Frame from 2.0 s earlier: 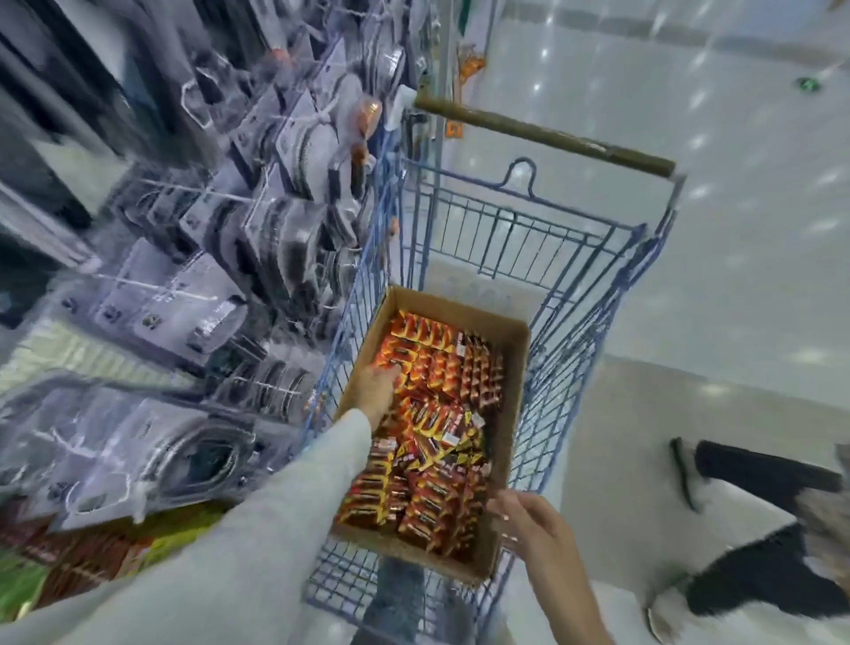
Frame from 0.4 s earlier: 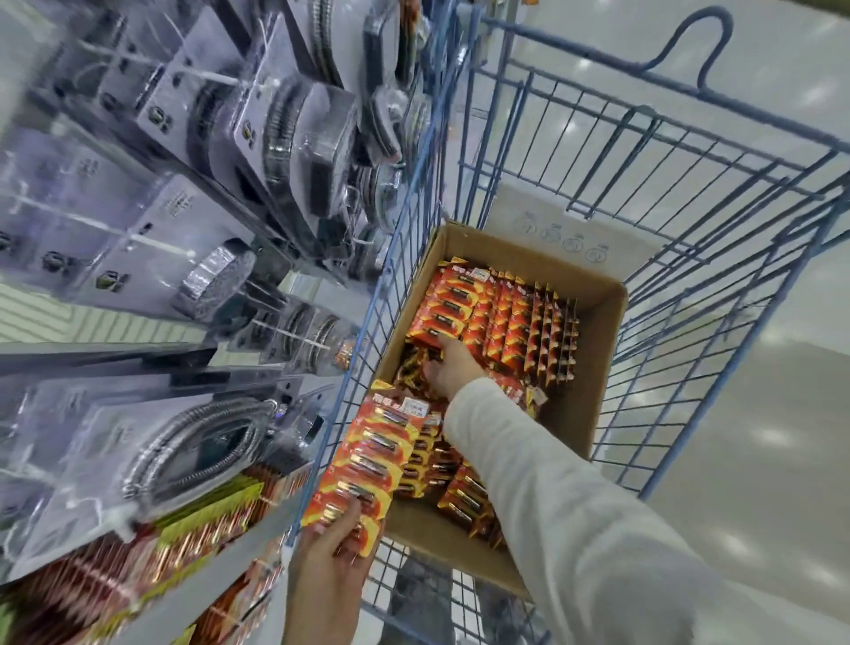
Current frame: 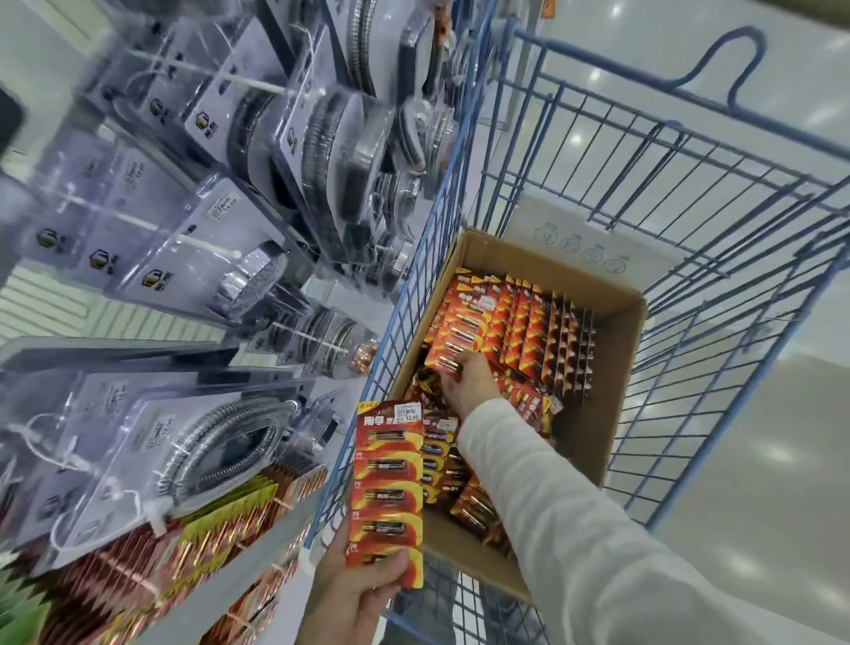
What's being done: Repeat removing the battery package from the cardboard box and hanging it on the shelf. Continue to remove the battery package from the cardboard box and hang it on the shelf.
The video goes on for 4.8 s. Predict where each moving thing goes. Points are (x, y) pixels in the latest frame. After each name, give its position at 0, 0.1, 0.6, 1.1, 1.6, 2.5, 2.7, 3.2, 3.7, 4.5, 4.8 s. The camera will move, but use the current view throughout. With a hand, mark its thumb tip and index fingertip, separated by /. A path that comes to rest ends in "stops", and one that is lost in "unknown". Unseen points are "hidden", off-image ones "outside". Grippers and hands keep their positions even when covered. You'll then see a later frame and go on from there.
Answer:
red battery pack: (386, 492) (394, 494) (398, 563) outside hidden hidden hidden hidden hidden hidden hidden
red battery pack: (461, 331) (461, 349) (565, 496) outside hidden hidden hidden hidden hidden hidden hidden
left hand: (421, 585)/(403, 508) (419, 588)/(406, 509) outside/(387, 584) unknown
right hand: (452, 364)/(451, 358) (458, 378)/(463, 367) (568, 580)/(544, 471) outside unknown

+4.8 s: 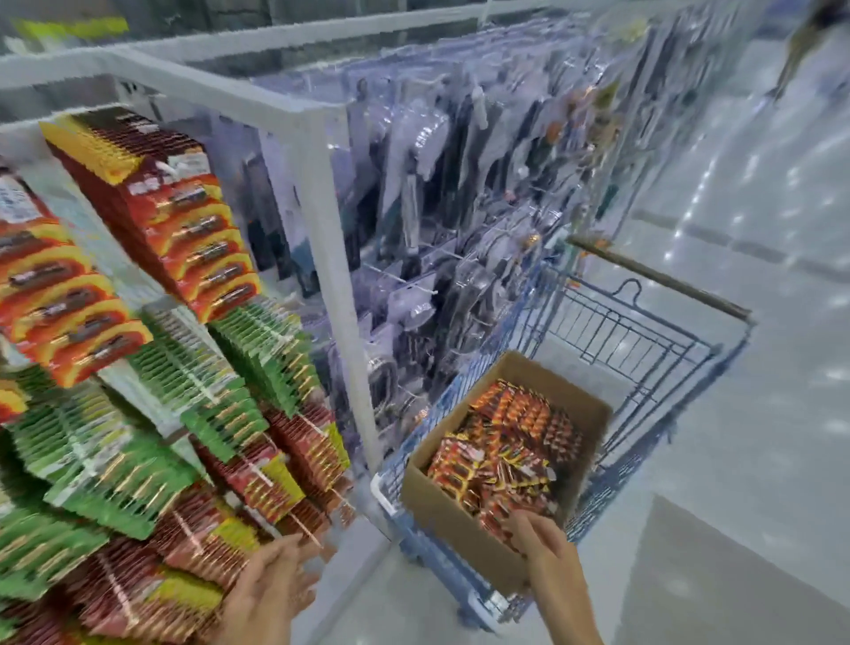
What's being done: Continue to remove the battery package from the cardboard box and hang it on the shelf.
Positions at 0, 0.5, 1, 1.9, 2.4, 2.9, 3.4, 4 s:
red battery pack: hidden hidden (503, 375) (496, 391) (493, 416) (490, 411) (498, 389) (481, 371)
red battery pack: hidden hidden hidden hidden hidden (544, 418) (540, 421) (575, 375)
left hand: (298, 556)/(310, 547) (447, 469)/(454, 469) (492, 406)/(493, 405) (497, 419)/(497, 419) (477, 426)/(476, 426) (470, 425)/(475, 417) (485, 401)/(485, 397) (487, 401)/(469, 365)
right hand: (518, 515)/(510, 521) (591, 523)/(581, 528) (582, 464)/(574, 466) (563, 450)/(554, 448) (543, 428)/(537, 438) (541, 428)/(532, 436) (534, 424)/(540, 435) (579, 386)/(577, 377)

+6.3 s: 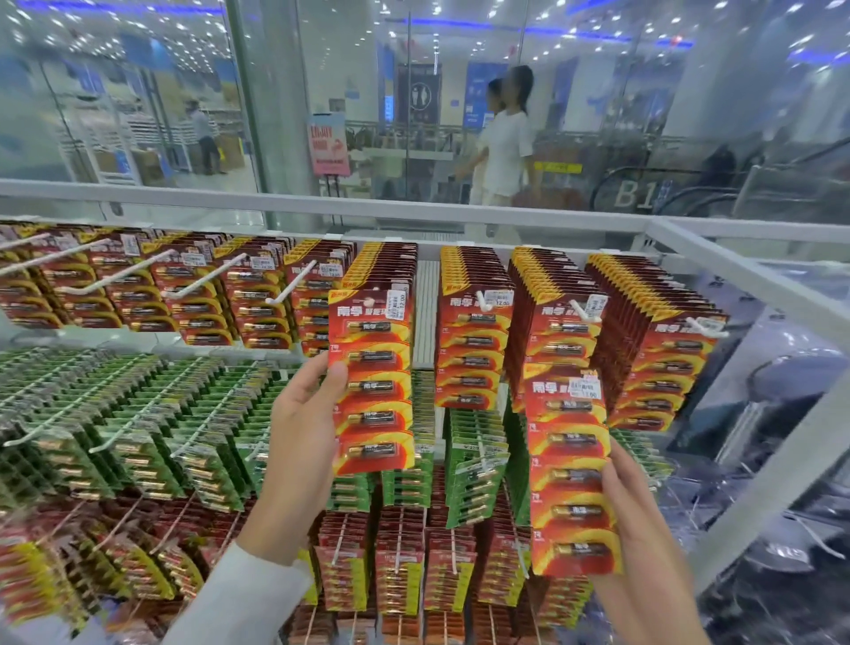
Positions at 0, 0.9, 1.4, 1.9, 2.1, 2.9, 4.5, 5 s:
red battery pack: (371, 379) (372, 362) (374, 347) stops
red battery pack: (571, 473) (570, 381) (559, 361) stops
left hand: (342, 361)/(355, 350) (343, 356)/(354, 351) (322, 429)/(327, 421) (435, 604)/(448, 605) outside outside outside outside
right hand: (612, 466)/(596, 429) (603, 378)/(591, 359) (580, 445)/(582, 433) outside outside outside outside outside

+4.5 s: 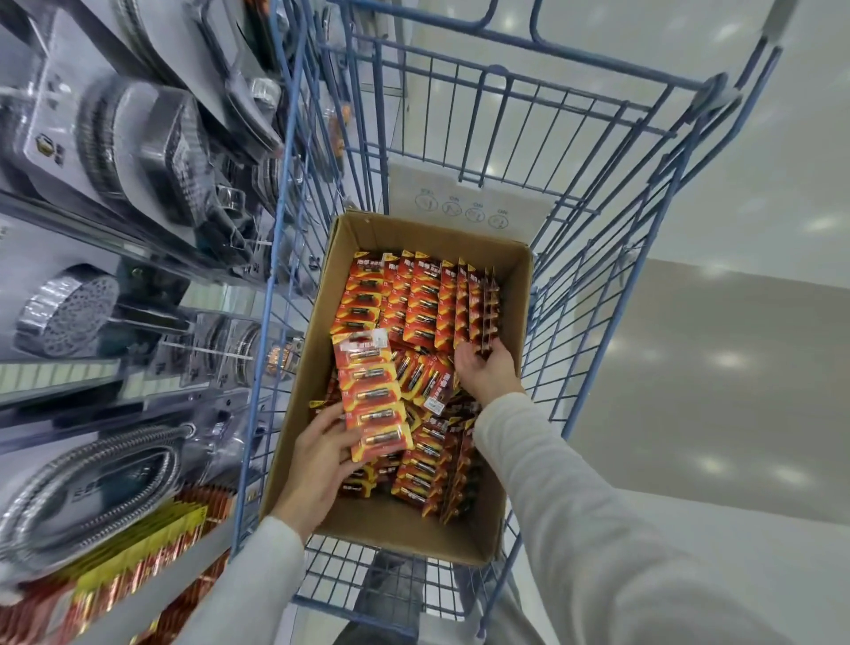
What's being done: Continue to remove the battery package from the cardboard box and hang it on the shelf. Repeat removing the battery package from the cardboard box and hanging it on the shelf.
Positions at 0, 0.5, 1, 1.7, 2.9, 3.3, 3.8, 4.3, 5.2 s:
red battery pack: (372, 396) (366, 408) (299, 458) outside hidden hidden hidden hidden hidden
red battery pack: (474, 313) (474, 340) (426, 403) outside outside hidden hidden hidden hidden
left hand: (363, 433)/(360, 407) (352, 455)/(350, 423) (291, 577)/(266, 497) unknown
right hand: (490, 343)/(474, 354) (463, 365)/(464, 362) (425, 481)/(428, 423) outside unknown

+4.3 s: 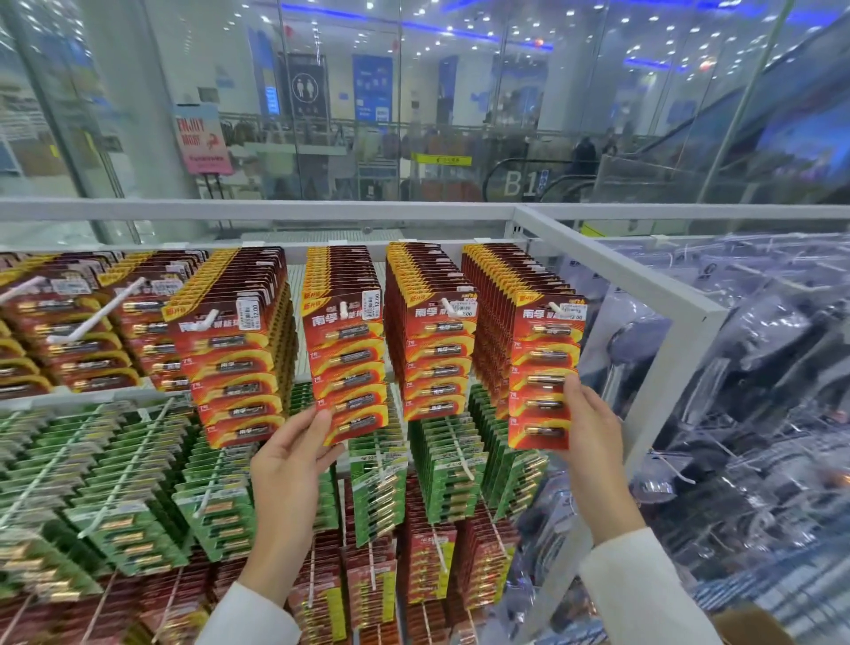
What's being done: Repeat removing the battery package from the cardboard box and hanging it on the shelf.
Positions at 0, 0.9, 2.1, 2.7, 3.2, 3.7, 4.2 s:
red battery pack: hidden hidden outside outside outside outside (723, 640)
left hand: (326, 416)/(323, 402) outside outside outside outside outside outside
right hand: (574, 374)/(550, 378) outside outside outside unknown

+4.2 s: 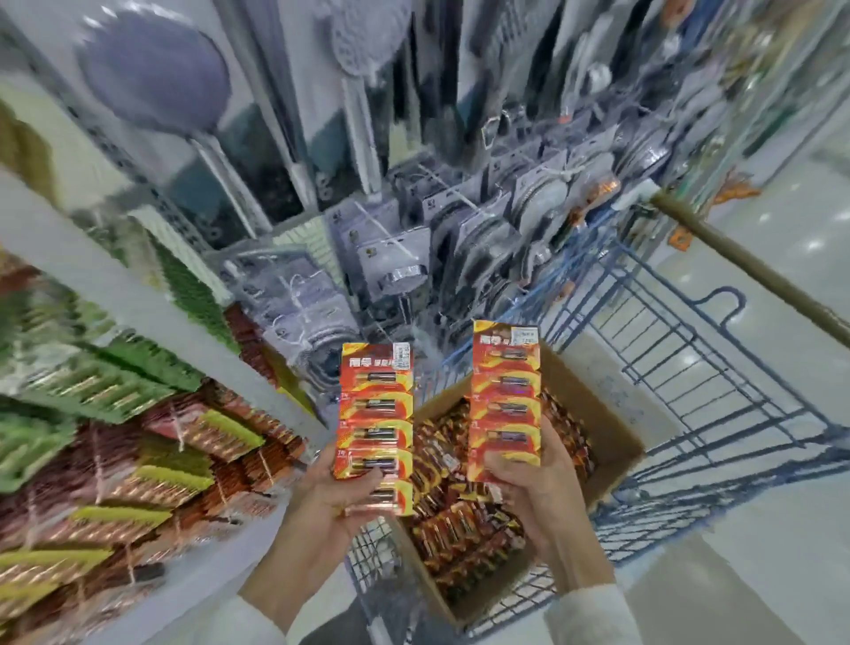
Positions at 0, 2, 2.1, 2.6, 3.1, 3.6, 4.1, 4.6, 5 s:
red battery pack: (376, 428) outside outside outside outside outside hidden hidden hidden
red battery pack: (506, 402) outside outside outside outside outside hidden hidden hidden
left hand: (384, 487)/(379, 439) outside outside outside outside (7, 601)/(33, 598) (306, 534)/(314, 538) (451, 444)/(454, 453) (481, 401)/(479, 413)
right hand: (481, 466)/(502, 411) outside outside outside outside (171, 559)/(218, 546) (484, 590)/(474, 588) (561, 533)/(547, 531) (564, 520)/(549, 515)

